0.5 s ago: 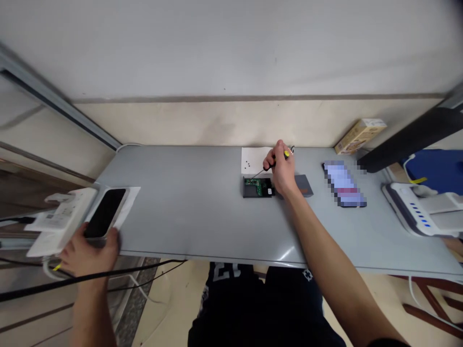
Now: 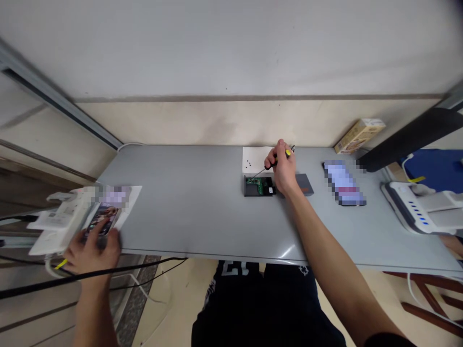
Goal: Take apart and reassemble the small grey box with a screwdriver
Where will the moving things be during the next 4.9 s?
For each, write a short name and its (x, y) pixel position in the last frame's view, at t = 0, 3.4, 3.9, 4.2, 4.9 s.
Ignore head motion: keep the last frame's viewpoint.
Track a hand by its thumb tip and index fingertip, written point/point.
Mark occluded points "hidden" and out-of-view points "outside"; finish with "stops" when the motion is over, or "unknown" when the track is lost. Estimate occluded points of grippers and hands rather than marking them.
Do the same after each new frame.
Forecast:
black and yellow screwdriver: (275, 161) (260, 163) (264, 163) (267, 163) (315, 143)
right hand: (284, 139)/(278, 156) (260, 152)/(260, 154) (270, 144)/(266, 152) (275, 144)/(273, 149) (297, 139)/(295, 145)

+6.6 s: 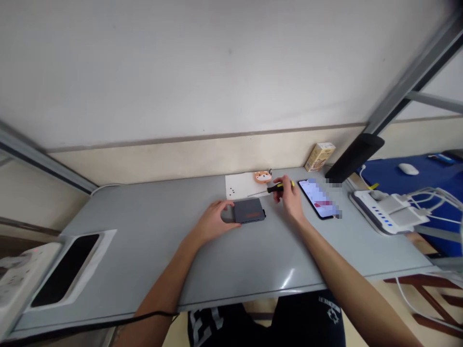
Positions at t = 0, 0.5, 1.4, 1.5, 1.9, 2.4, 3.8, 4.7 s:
black and yellow screwdriver: (273, 189) (255, 193) (266, 194) (265, 194) (264, 195) (264, 190) (284, 187) (284, 189)
grey box base with circuit board: (249, 214) (247, 211) (246, 210) (245, 210) (246, 211) (244, 211) (256, 208) (257, 204)
grey box cover with red lettering: (249, 210) (247, 209) (246, 202) (245, 202) (246, 203) (244, 203) (255, 200) (257, 197)
left hand: (238, 224)/(235, 205) (234, 214)/(233, 206) (228, 200)/(233, 204) (227, 202)/(232, 199) (231, 209)/(235, 208) (234, 210)/(236, 211) (251, 204)/(253, 201) (251, 206)/(256, 203)
right hand: (285, 176)/(273, 183) (259, 190)/(254, 192) (278, 180)/(267, 190) (275, 181)/(265, 192) (272, 183)/(265, 192) (274, 181)/(266, 188) (295, 180)/(292, 183) (293, 181)/(291, 184)

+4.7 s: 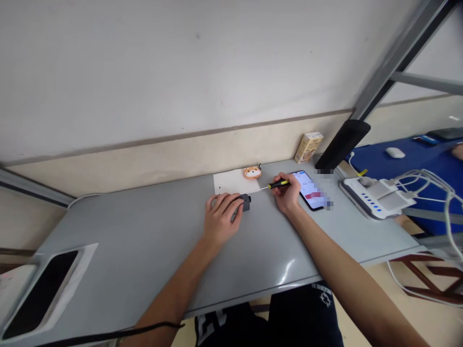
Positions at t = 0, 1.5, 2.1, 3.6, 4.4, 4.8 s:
black and yellow screwdriver: (273, 185) (258, 180) (241, 190) (263, 185) (261, 187) (254, 191)
grey box cover with red lettering: (244, 198) (243, 198) (236, 199) (244, 222) (239, 205) (238, 206)
left hand: (240, 206)/(244, 203) (238, 207)/(247, 202) (227, 212)/(239, 202) (236, 231)/(239, 200) (222, 197)/(230, 206) (217, 197)/(223, 197)
right hand: (282, 177)/(280, 180) (265, 176)/(260, 179) (245, 194)/(239, 189) (271, 175)/(265, 182) (269, 176)/(264, 183) (261, 180)/(256, 188)

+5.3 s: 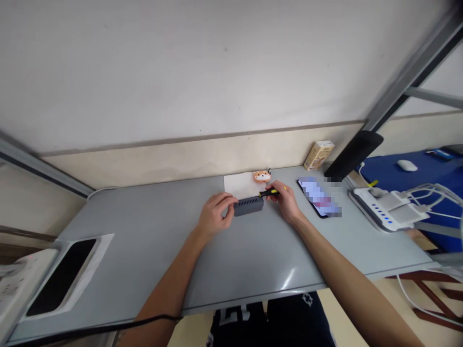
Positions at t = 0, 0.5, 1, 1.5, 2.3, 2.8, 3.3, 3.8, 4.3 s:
black and yellow screwdriver: (265, 193) (265, 193) (266, 193) (265, 194) (265, 194) (261, 189) (254, 193) (264, 188) (280, 188)
left hand: (231, 205)/(238, 204) (230, 206)/(238, 204) (226, 204)/(235, 201) (227, 204)/(235, 202) (228, 204)/(237, 203) (226, 205)/(234, 208) (218, 207)/(225, 212) (239, 208)/(246, 202) (236, 207)/(245, 203)
right hand: (273, 183)/(266, 190) (274, 183)/(267, 189) (275, 182)/(268, 189) (274, 183)/(267, 189) (273, 185)/(267, 191) (270, 182)/(265, 186) (259, 190)/(255, 191) (274, 179)/(266, 184) (290, 177)/(288, 182)

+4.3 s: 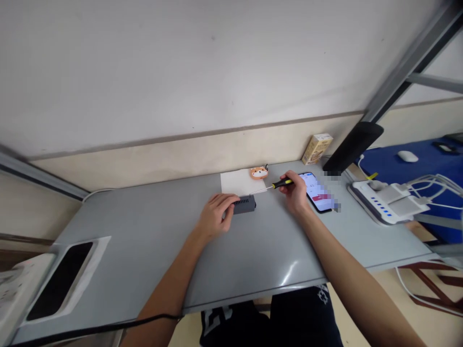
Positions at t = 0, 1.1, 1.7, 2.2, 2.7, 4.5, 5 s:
left hand: (232, 206)/(242, 201) (243, 208)/(250, 199) (242, 208)/(251, 196) (244, 208)/(251, 197) (227, 199)/(236, 197) stops

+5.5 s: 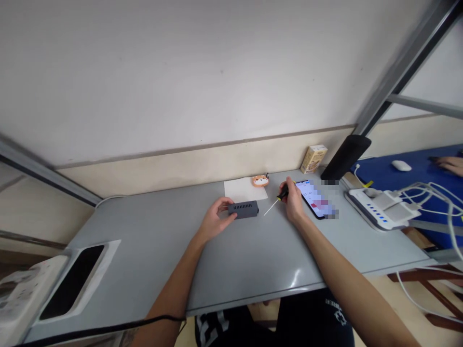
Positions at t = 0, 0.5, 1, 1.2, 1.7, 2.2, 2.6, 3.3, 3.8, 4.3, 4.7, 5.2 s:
black and yellow screwdriver: (281, 195) (287, 192) (279, 205) (274, 210) (256, 220) (257, 220) (262, 214) (270, 200) (266, 201) (272, 199) (275, 196) (276, 196)
grey box base with circuit board: (244, 207) (244, 210) (248, 215) (248, 216) (246, 217) (247, 218) (248, 218) (250, 216) (250, 216) (247, 216) stops
left hand: (237, 214)/(234, 205) (234, 207)/(231, 202) (236, 208)/(235, 209) (236, 208)/(236, 209) (237, 209)/(236, 211) (234, 207)/(237, 207) (237, 214)/(241, 214) (245, 217)/(246, 217) (245, 217)/(246, 216) (235, 208)/(237, 208) (235, 195)/(235, 195) (236, 196)/(238, 195)
right hand: (288, 177)/(281, 188) (294, 176)/(288, 186) (277, 190)/(280, 201) (270, 199)/(273, 209) (252, 215)/(252, 220) (254, 214)/(255, 220) (263, 202)/(263, 212) (278, 184)/(273, 195) (273, 186)/(270, 197) (279, 183)/(274, 194) (281, 181)/(277, 192) (283, 181)/(278, 191)

